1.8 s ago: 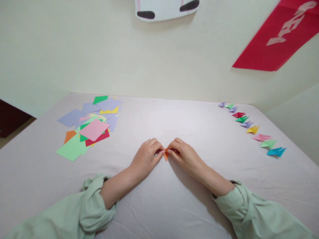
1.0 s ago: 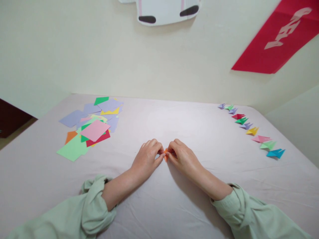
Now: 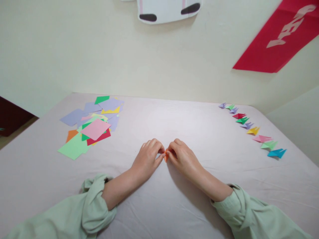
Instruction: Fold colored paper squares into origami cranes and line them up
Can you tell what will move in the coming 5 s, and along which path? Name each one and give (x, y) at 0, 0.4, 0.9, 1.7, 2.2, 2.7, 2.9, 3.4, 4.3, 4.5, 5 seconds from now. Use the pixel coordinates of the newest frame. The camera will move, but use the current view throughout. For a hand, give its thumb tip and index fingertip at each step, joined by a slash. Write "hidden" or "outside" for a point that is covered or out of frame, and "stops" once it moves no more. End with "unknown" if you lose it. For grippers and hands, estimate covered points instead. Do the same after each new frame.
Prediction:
orange folded origami paper: (166, 155) (166, 155) (167, 155) (167, 155) (166, 153) (166, 155) (167, 153) (169, 145) (167, 129) stops
left hand: (164, 154)/(163, 155) (165, 156)/(166, 158) (165, 158)/(167, 158) (162, 160)/(168, 160) (160, 163)/(167, 155) (157, 157)/(164, 151) (163, 155)/(167, 154) (164, 144)/(166, 146) (164, 130)/(165, 133) stops
right hand: (169, 152)/(169, 157) (170, 154)/(170, 155) (173, 154)/(171, 155) (174, 154)/(169, 156) (173, 164)/(165, 156) (174, 161)/(167, 160) (176, 156)/(171, 156) (177, 148)/(174, 145) (170, 130)/(168, 134) (170, 129)/(169, 134) (171, 131)/(171, 129)

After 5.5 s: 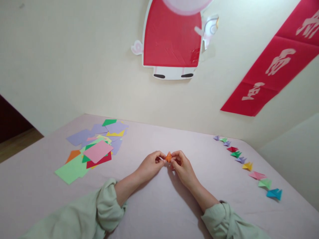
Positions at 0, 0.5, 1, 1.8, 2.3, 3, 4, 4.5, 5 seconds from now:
orange folded origami paper: (169, 157) (168, 160) (167, 161) (167, 163) stops
right hand: (171, 159)/(172, 158) (170, 162)/(168, 160) (173, 162)/(169, 161) (170, 162)/(170, 165) stops

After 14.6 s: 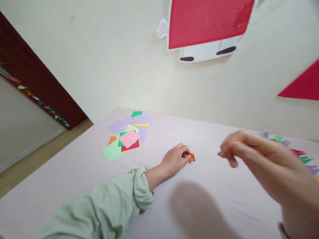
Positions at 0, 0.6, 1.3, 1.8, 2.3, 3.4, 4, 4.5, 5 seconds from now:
left hand: (189, 157)/(191, 158) (187, 157)/(192, 156) (188, 157)/(189, 159) (188, 157)/(189, 159) (187, 155)/(187, 158) (189, 156)/(189, 160) (186, 152)/(192, 151) (186, 154)/(192, 148) (190, 156)/(191, 158)

